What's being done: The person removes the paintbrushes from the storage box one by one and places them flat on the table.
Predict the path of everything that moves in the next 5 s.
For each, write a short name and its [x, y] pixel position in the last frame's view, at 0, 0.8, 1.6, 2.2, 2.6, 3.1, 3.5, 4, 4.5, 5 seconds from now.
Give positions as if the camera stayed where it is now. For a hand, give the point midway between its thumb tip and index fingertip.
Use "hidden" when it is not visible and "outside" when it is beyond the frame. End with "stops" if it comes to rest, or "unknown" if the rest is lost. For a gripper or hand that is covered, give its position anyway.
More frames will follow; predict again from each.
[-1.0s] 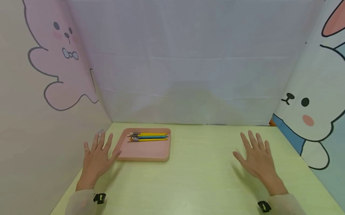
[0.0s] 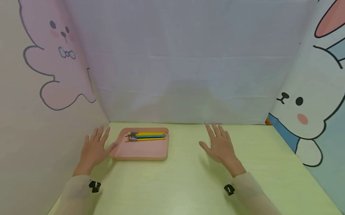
pink plastic tray: [141, 144] [141, 144] [141, 144] [141, 144] [141, 143] [142, 144] [145, 145] [150, 146] [157, 147] [166, 149]
left hand: [111, 136] [111, 135] [114, 141] [114, 146] [113, 146] [115, 146] [118, 148] [123, 149] [130, 150] [138, 152]
right hand: [203, 133] [181, 136] [171, 141] [168, 144] [166, 145] [168, 145] [170, 145] [175, 146] [182, 147] [191, 150]

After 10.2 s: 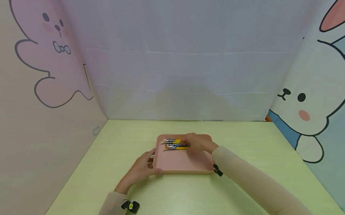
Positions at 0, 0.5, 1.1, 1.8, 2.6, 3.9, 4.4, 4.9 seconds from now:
yellow paintbrush: [185, 148] [186, 149] [187, 150] [195, 140] [226, 137] [234, 142] stops
right hand: [182, 147] [183, 149] [185, 149] [196, 139] [225, 137] [232, 142] [233, 141] [230, 139]

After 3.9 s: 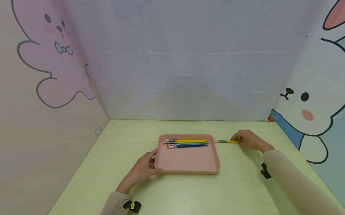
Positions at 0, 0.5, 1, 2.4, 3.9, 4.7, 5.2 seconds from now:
right hand: [234, 142] [235, 141] [232, 139] [201, 135] [184, 148] stops

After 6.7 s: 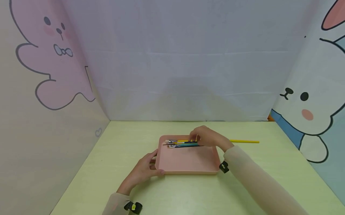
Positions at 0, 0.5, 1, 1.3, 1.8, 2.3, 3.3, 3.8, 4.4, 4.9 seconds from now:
dark paintbrush with orange bristles: [195, 142] [207, 140] [226, 141] [234, 140] [237, 140] [236, 140] [236, 141] [232, 142] stops
right hand: [194, 141] [207, 140] [222, 141] [231, 140] [235, 140] [235, 141] [236, 144] [235, 141] [229, 139] [222, 139]

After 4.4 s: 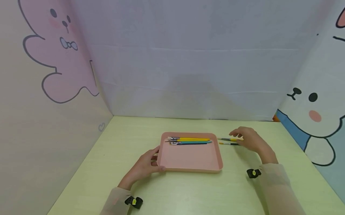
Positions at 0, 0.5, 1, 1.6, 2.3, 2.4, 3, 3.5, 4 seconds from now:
right hand: [232, 138] [225, 138] [216, 139] [206, 140] [197, 144] [194, 144] [187, 146] [185, 148] [186, 149]

